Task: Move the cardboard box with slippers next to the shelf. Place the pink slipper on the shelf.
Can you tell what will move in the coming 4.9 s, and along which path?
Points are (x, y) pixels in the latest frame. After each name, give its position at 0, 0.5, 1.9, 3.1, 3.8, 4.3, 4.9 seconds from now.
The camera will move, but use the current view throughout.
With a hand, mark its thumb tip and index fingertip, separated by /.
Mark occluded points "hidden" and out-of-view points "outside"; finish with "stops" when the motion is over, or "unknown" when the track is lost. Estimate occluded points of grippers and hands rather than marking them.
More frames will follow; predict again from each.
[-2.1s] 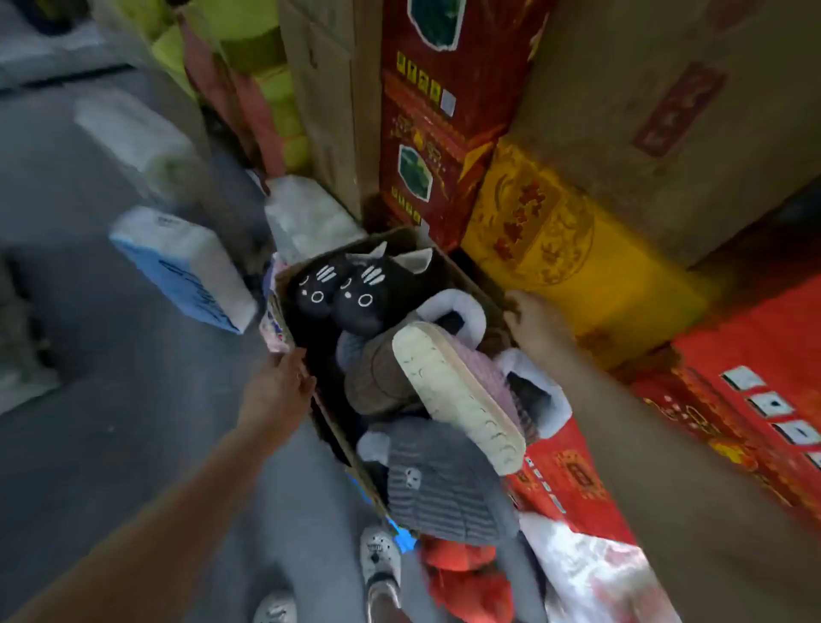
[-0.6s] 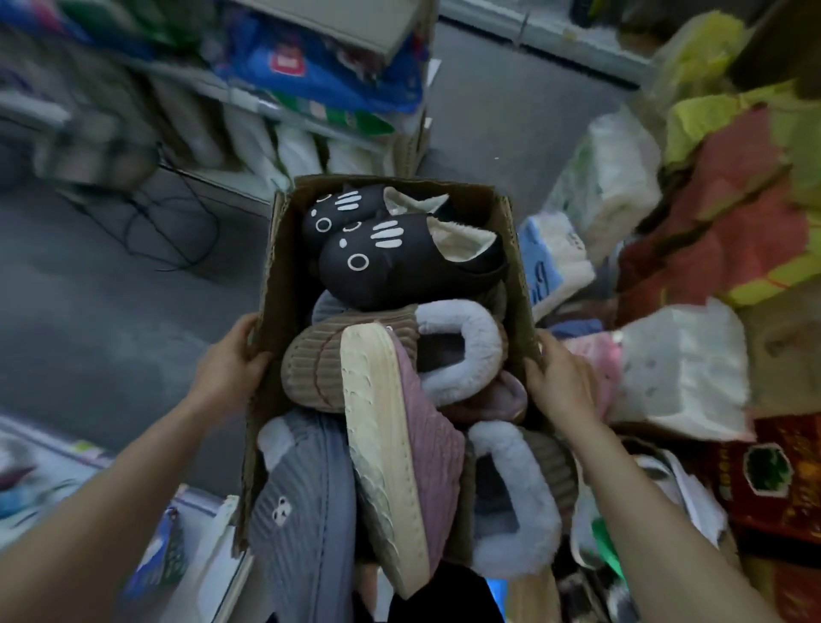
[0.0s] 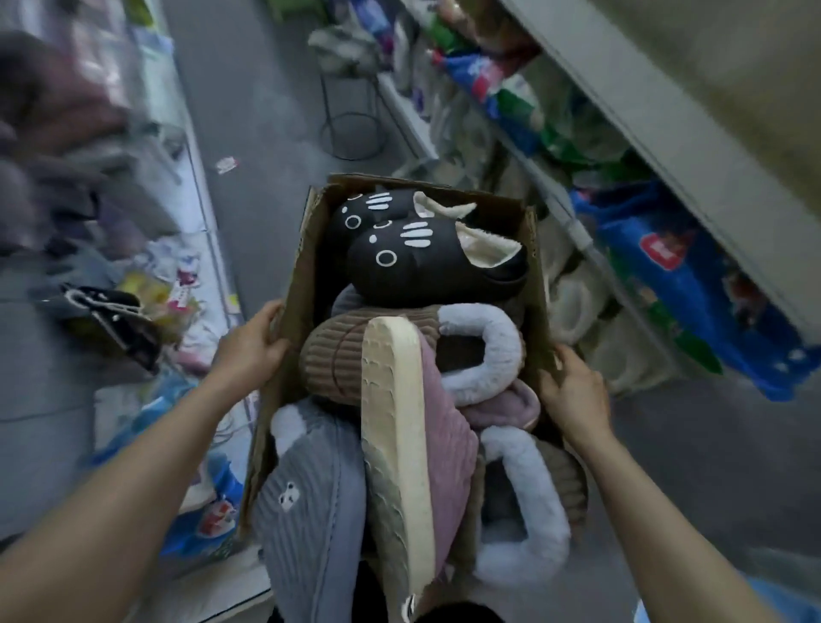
cardboard box of plush slippers: (410, 379) (333, 242) (332, 58) (335, 44) stops
left hand: (287, 344)/(286, 307) (212, 171)/(206, 150) outside outside outside (382, 85)/(388, 94) (471, 441)/(474, 457)
right hand: (540, 372)/(542, 347) (405, 149)/(405, 132) outside outside outside (314, 126)/(326, 140) (309, 502)/(317, 538)

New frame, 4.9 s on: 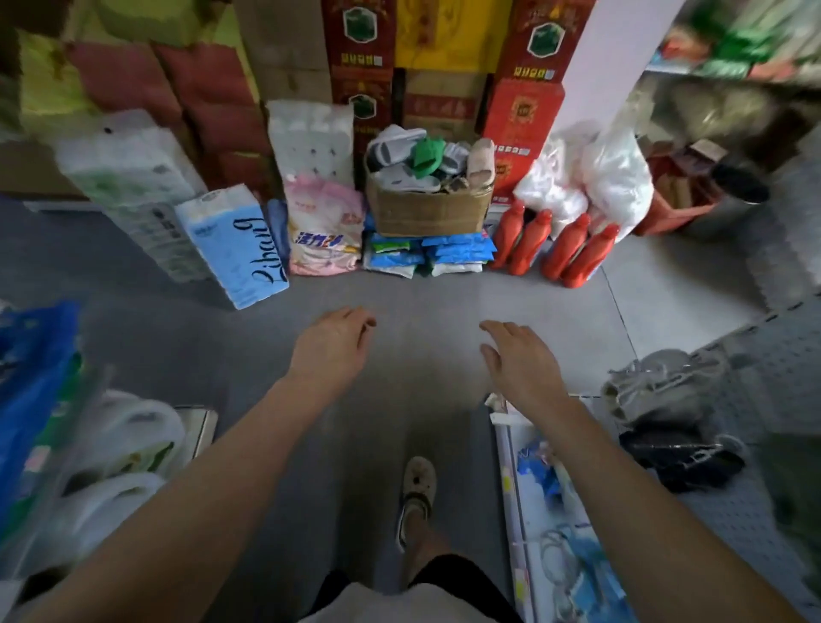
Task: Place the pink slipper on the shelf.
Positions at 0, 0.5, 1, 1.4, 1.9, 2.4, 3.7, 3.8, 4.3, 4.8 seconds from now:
worn cardboard box of slide slippers: (430, 193) (430, 193) (430, 193) (429, 193) (433, 203) (426, 206) (347, 323) (345, 353) (322, 549) outside
left hand: (368, 328)/(370, 321) (404, 154)/(402, 135) (408, 159)/(396, 150) (427, 190)/(406, 197) (426, 201)/(423, 201) (403, 206)/(400, 209) (392, 387)/(393, 408) (408, 417)/(411, 437) outside outside
right hand: (489, 349)/(487, 330) (478, 134)/(474, 122) (452, 114)/(447, 103) (438, 122)/(432, 115) (430, 136)/(428, 138) (432, 133)/(433, 137) (265, 238)/(261, 246) (247, 274)/(242, 282) (136, 524)/(152, 527) outside

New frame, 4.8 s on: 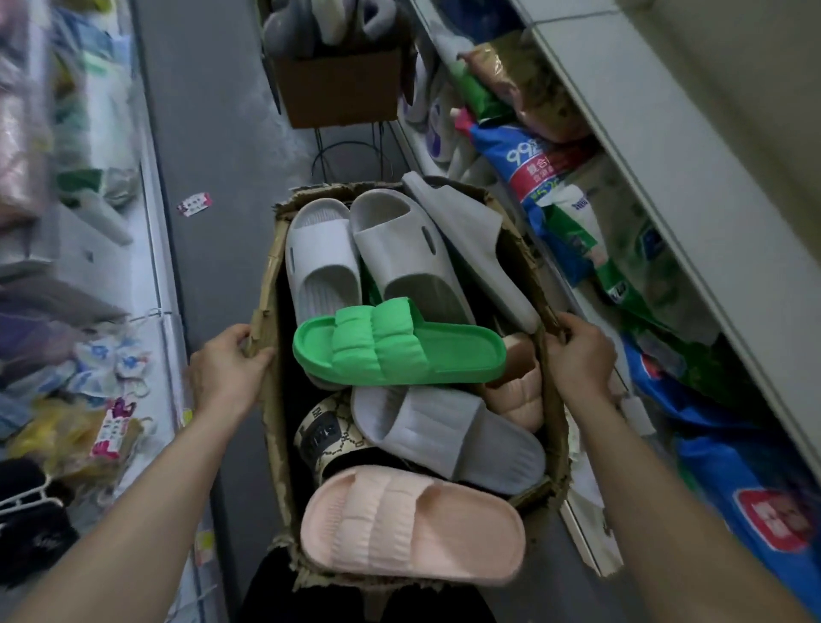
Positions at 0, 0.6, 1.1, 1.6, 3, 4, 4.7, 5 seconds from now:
worn cardboard box of slide slippers: (413, 385) (450, 280) (453, 277) (436, 271) (428, 253) stops
pink slide slipper: (412, 527) (412, 527) (412, 527) (412, 527) (417, 148) (442, 177) (421, 153) (403, 192)
pink slide slipper: (517, 382) (517, 382) (517, 382) (517, 382) (517, 382) (505, 240) (501, 174) (464, 235)
green slide slipper: (398, 346) (398, 346) (398, 346) (398, 346) (424, 270) (452, 362) stops
left hand: (273, 347)/(260, 334) (360, 292)/(349, 285) (368, 296)/(356, 291) (349, 292)/(343, 283) (396, 175)/(392, 165) (407, 208)/(413, 189) (392, 171)/(391, 170) (381, 202)/(384, 203)
right hand: (553, 331)/(547, 315) (549, 236)/(544, 222) (541, 242)/(537, 231) (523, 250)/(519, 238) (476, 244)/(480, 237) (496, 258)/(512, 257) (494, 228)/(503, 212) (475, 298)/(457, 293)

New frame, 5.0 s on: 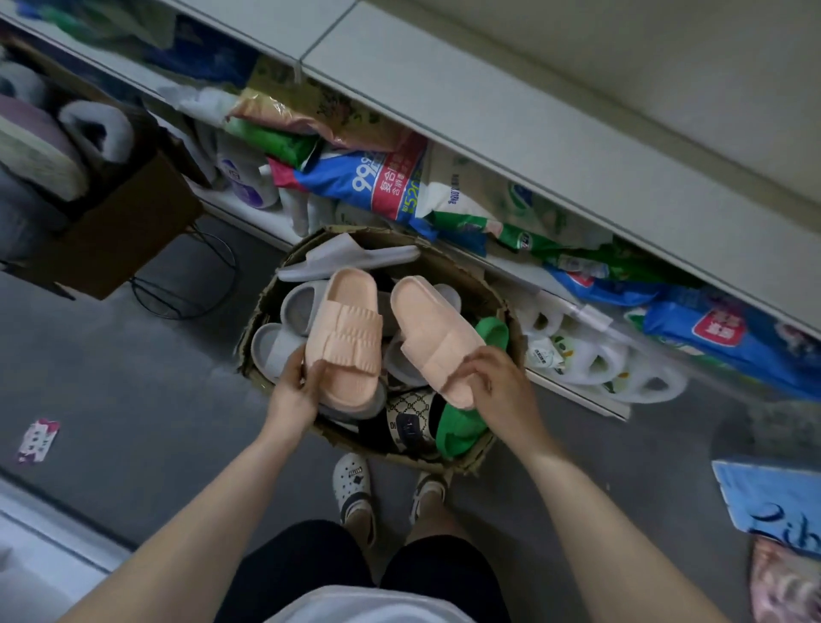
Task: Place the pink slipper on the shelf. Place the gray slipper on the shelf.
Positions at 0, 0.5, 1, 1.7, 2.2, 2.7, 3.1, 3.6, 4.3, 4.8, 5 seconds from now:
pink slide slipper: (346, 339) (382, 340) (644, 304) outside outside outside stops
pink slide slipper: (439, 340) (465, 349) (728, 329) outside outside stops
lavender-gray ribbed slipper: (403, 364) (403, 364) (403, 364) (403, 364) (403, 364) (403, 364) (403, 364) (403, 364) (419, 331) (415, 308) (435, 316)
lavender-gray ribbed slipper: (344, 257) (344, 257) (344, 257) (344, 257) (344, 257) (344, 257) (344, 257) (344, 257) (344, 257) (347, 245) (351, 237)
left hand: (324, 355)/(317, 345) (359, 358)/(352, 337) (619, 316)/(606, 281) (817, 278)/(805, 257) outside outside (768, 318)/(756, 298) (456, 385)/(448, 369) (313, 310)/(306, 280) (343, 264)/(316, 245) (339, 248)/(333, 236)
right hand: (476, 373)/(459, 381) (501, 372)/(500, 359) (746, 395)/(767, 370) outside outside outside outside (559, 370)/(556, 350) (406, 341)/(429, 307) (415, 312)/(416, 312) (437, 306)/(438, 309)

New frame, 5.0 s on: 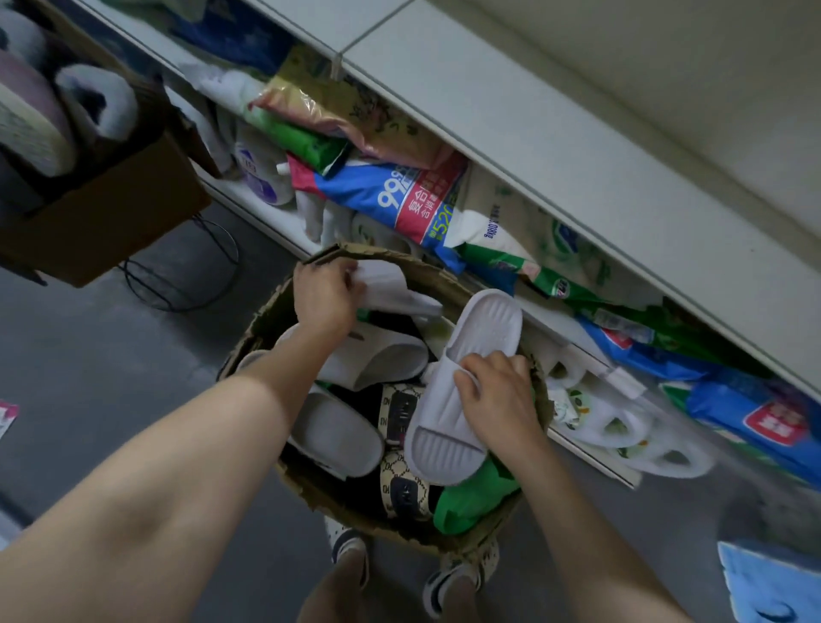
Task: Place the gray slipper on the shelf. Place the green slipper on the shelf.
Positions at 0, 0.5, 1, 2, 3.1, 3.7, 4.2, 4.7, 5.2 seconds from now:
lavender-gray ribbed slipper: (463, 385) (472, 408) (486, 409) (811, 360) outside outside stops
lavender-gray ribbed slipper: (378, 289) (387, 409) (404, 420) (667, 287) (730, 269) (753, 269) (765, 275) stops
green slide slipper: (475, 495) (475, 495) (475, 495) (475, 495) (475, 495) (475, 495) (475, 495) (483, 434) (448, 377)
gray slipper with side slots: (369, 356) (369, 356) (369, 356) (369, 356) (369, 356) (369, 356) (369, 356) (359, 347) (373, 378)
left hand: (355, 277)/(350, 261) (393, 453)/(380, 439) (399, 456)/(375, 426) (722, 321)/(687, 292) (765, 354)/(807, 283) (765, 334)/(790, 292) (478, 354)/(495, 333) (333, 387)/(355, 338) (369, 359)/(350, 358)
right hand: (464, 367)/(463, 368) (483, 441)/(509, 393) (504, 449)/(519, 426) outside (809, 353)/outside outside (663, 430)/(656, 415) (483, 438)/(483, 417) (454, 375)/(449, 359)

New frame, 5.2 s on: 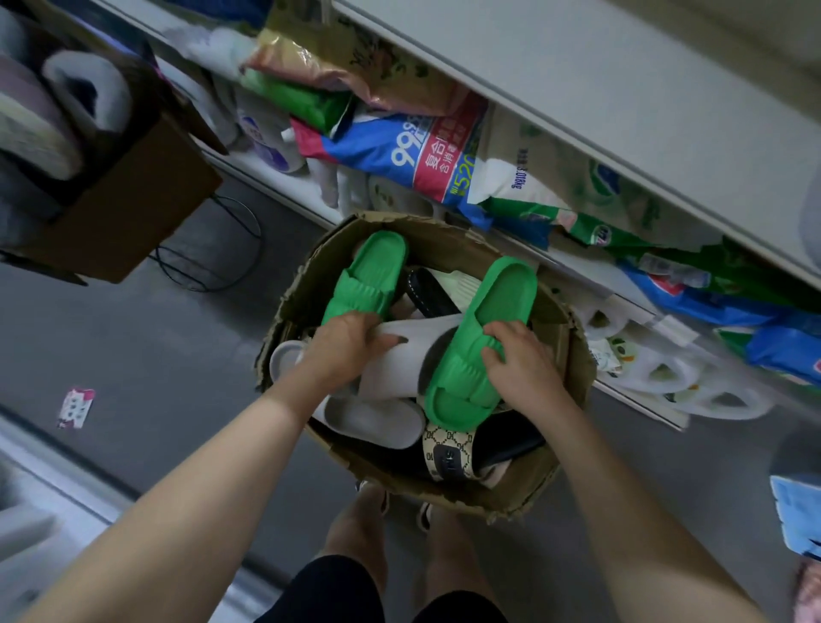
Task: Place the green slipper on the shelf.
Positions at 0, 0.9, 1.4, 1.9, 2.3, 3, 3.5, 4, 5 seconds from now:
green slide slipper: (481, 343) (497, 391) (473, 390) (476, 387) (545, 337) (759, 163) (786, 133) (815, 100) (763, 135)
green slide slipper: (366, 283) (381, 331) (410, 387) (410, 382) (430, 327) (663, 123) (693, 101) (725, 69) (683, 107)
gray slipper with side slots: (404, 357) (436, 523) (436, 523) (436, 523) (436, 523) (436, 523) (436, 523) (436, 523) (405, 405)
gray slipper with side slots: (357, 411) (357, 411) (357, 411) (357, 411) (357, 411) hidden hidden hidden (337, 403)
left hand: (398, 336)/(379, 335) (411, 299)/(400, 304) (425, 408)/(393, 362) (411, 407)/(398, 354) (430, 357)/(408, 289) (677, 129)/(638, 70) (656, 196)/(688, 109) (683, 159)/(710, 78) (329, 403)/(343, 368)
right hand: (487, 346)/(481, 328) (490, 374)/(489, 354) (475, 418)/(509, 393) (483, 412)/(480, 409) (556, 382)/(565, 365) (783, 196)/(788, 188) (697, 199)/(764, 141) (719, 165)/(789, 107) (402, 438)/(417, 418)

